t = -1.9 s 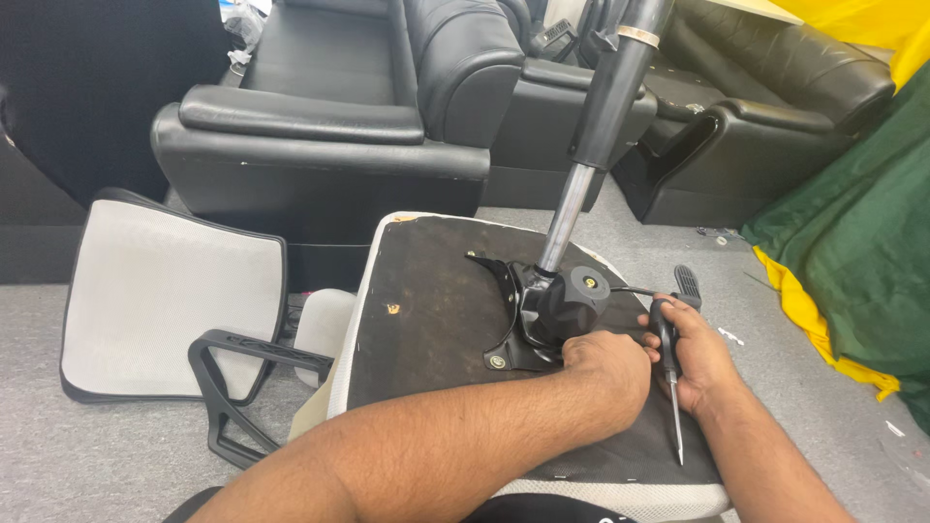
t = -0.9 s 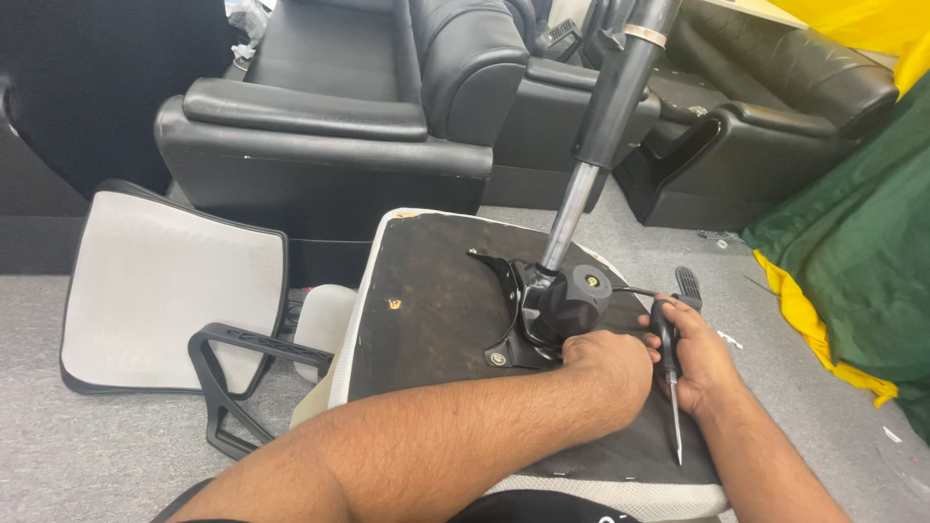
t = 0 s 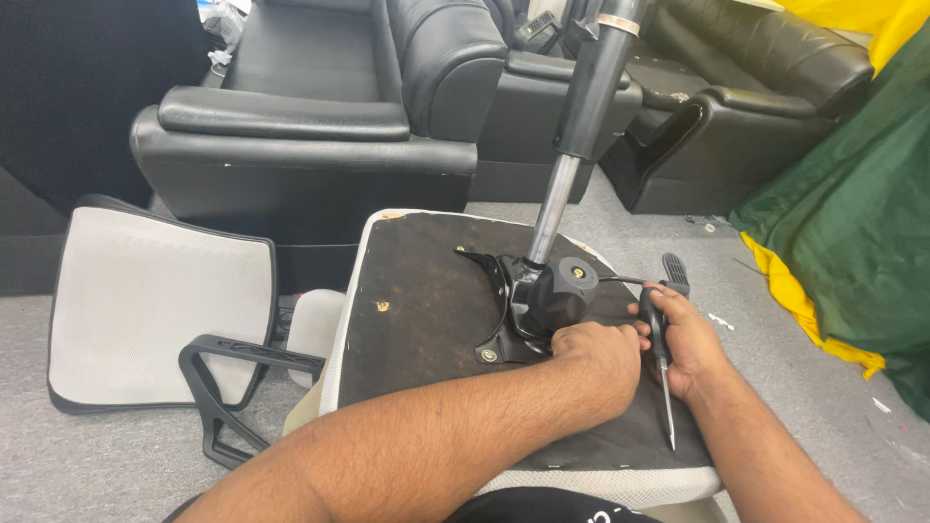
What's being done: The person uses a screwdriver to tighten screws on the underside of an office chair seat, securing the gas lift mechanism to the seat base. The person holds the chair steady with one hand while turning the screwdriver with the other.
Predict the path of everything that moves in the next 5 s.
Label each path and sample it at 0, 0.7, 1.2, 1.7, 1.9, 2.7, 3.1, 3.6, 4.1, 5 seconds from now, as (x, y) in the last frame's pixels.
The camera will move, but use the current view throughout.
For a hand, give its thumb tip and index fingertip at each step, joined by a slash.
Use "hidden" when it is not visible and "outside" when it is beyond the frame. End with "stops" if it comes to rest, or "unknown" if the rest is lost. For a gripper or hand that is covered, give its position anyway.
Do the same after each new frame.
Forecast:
left hand: (595, 407)/(605, 347) (590, 407)/(596, 363) (594, 407)/(604, 349) (595, 409)/(605, 357) (589, 407)/(603, 366) (596, 403)/(611, 345) (597, 405)/(605, 345) (599, 398)/(618, 338) (590, 401)/(601, 367) (591, 399)/(599, 370)

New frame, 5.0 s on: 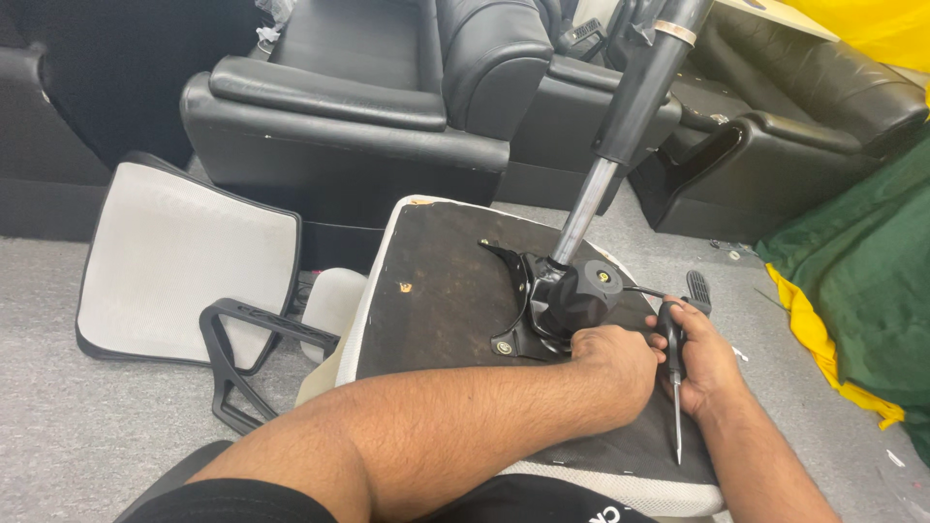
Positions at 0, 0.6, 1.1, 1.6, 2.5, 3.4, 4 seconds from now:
left hand: (599, 409)/(610, 381) (610, 405)/(624, 364) (607, 404)/(631, 354) (602, 405)/(619, 368) (599, 407)/(612, 384) (608, 399)/(618, 376) (608, 406)/(618, 370)

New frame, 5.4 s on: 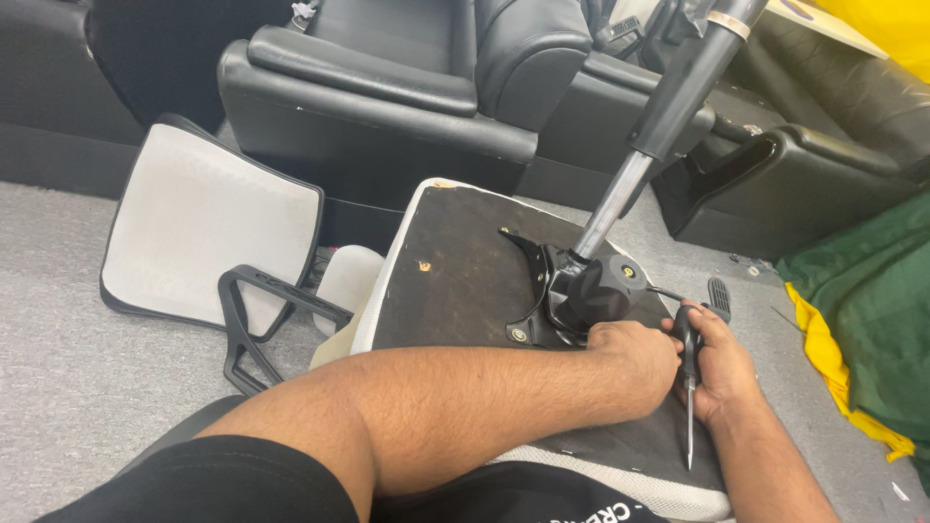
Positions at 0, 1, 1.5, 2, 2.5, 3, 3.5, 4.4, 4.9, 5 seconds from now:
left hand: (615, 404)/(669, 347) (614, 401)/(662, 350) (627, 396)/(654, 358) (615, 403)/(667, 347) (618, 402)/(637, 374) (617, 398)/(629, 378) (636, 386)/(646, 361) (626, 397)/(640, 370) (622, 395)/(648, 358) (618, 393)/(656, 353)

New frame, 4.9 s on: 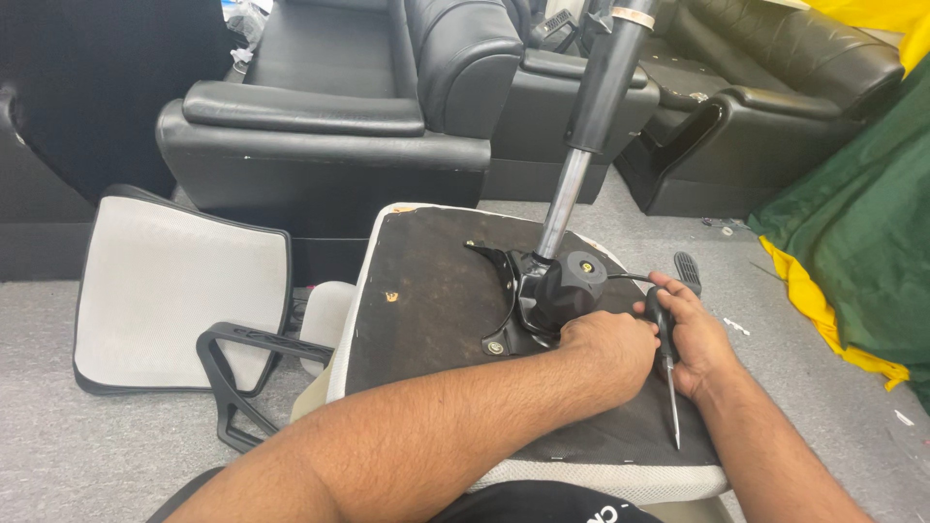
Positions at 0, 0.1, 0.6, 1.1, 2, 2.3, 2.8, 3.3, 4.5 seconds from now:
black-handled screwdriver: (667, 354) (667, 355) (667, 355) (667, 357) (695, 320) (695, 308) (696, 277) (685, 270) (666, 263)
left hand: (608, 383)/(628, 342) (604, 382)/(634, 336) (614, 371)/(609, 340) (612, 367)/(609, 356) (606, 368)/(601, 351) (605, 368)/(603, 353) (606, 363)/(602, 353) (604, 367)/(598, 355) (621, 359)/(604, 350)
right hand: (665, 294)/(651, 277) (664, 294)/(651, 276) (665, 293)/(654, 281) (667, 295)/(658, 287) (771, 288)/(766, 273) (749, 274)/(757, 244) (717, 243)/(765, 188) (700, 239)/(745, 183) (691, 209)/(692, 168)

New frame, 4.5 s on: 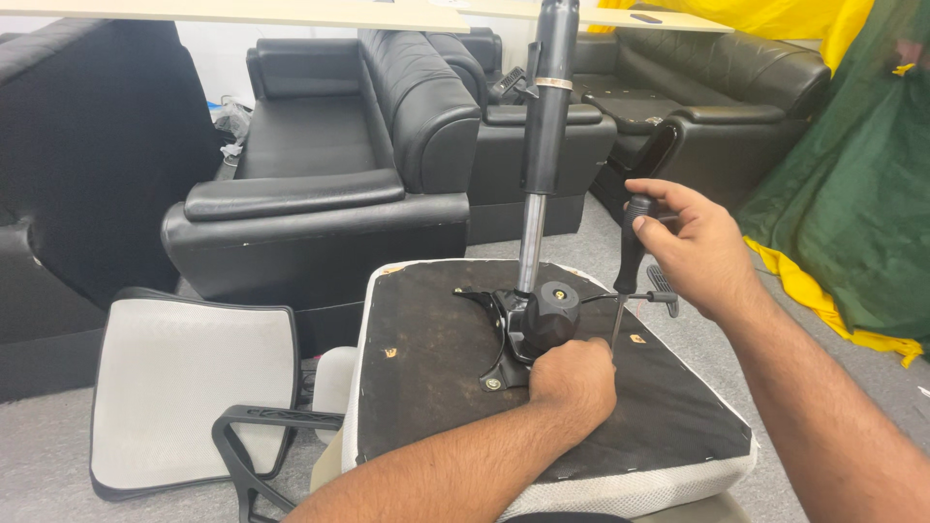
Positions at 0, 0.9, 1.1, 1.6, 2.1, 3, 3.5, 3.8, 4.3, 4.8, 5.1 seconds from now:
black-handled screwdriver: (628, 276) (636, 275) (639, 280) (639, 278) (615, 301) (682, 317) (698, 348) (699, 366) (686, 379) (697, 359) (699, 337)
metal bolt: hidden hidden hidden hidden hidden (626, 399) (640, 368) (633, 324) (623, 319) (632, 311) (636, 307)
left hand: (611, 375)/(594, 369) (607, 376)/(594, 371) (608, 375)/(596, 370) (599, 381)/(594, 372) (595, 382)/(593, 371) (625, 390)/(598, 387) (634, 353)/(617, 360) (618, 316)/(612, 327) (613, 310)/(615, 318) (618, 297)/(626, 303) (622, 296)/(651, 320)
right hand: (638, 224)/(631, 187) (630, 223)/(648, 199) (616, 228)/(669, 204) (654, 225)/(653, 188) (600, 254)/(600, 208) (707, 285)/(694, 277) (665, 261)/(641, 274) (645, 307)/(627, 301) (628, 313)/(618, 311) (636, 325)/(641, 295) (633, 330)/(643, 291)

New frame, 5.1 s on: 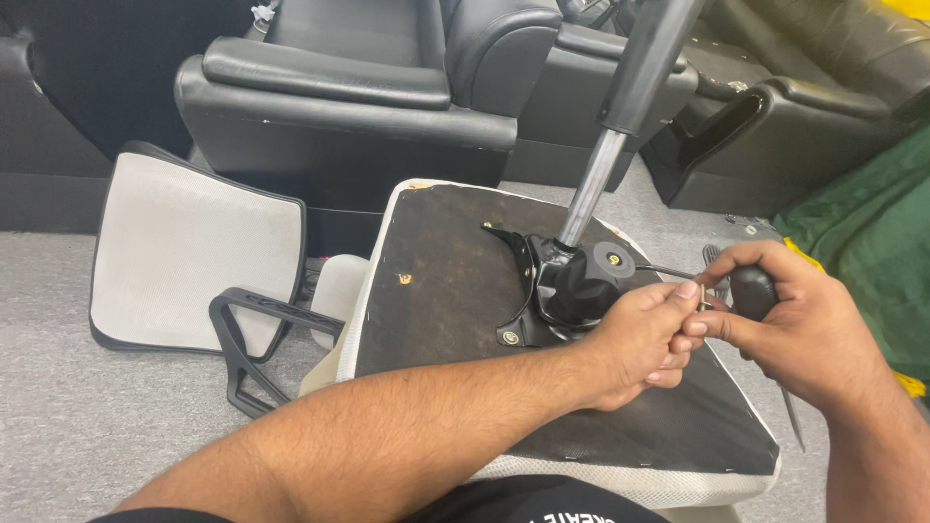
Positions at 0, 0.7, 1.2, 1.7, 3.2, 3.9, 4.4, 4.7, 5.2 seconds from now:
black-handled screwdriver: (767, 346) (683, 285) (708, 241) (578, 195) (561, 227) (567, 233) (565, 230) (566, 233) (572, 242)
left hand: (694, 280)/(717, 314) (569, 124)/(568, 128) (466, 189)/(464, 197) (490, 201)/(486, 213) (533, 235)/(517, 253) (533, 235)/(520, 246) (535, 236)/(518, 253) stops
right hand: (691, 319)/(714, 281) (736, 272)/(750, 260) (738, 215)/(746, 202) (593, 131)/(599, 112) (567, 215)/(591, 115) (571, 214)/(594, 121) (566, 212)/(589, 120) (583, 168)/(588, 135) (598, 177)/(578, 151)

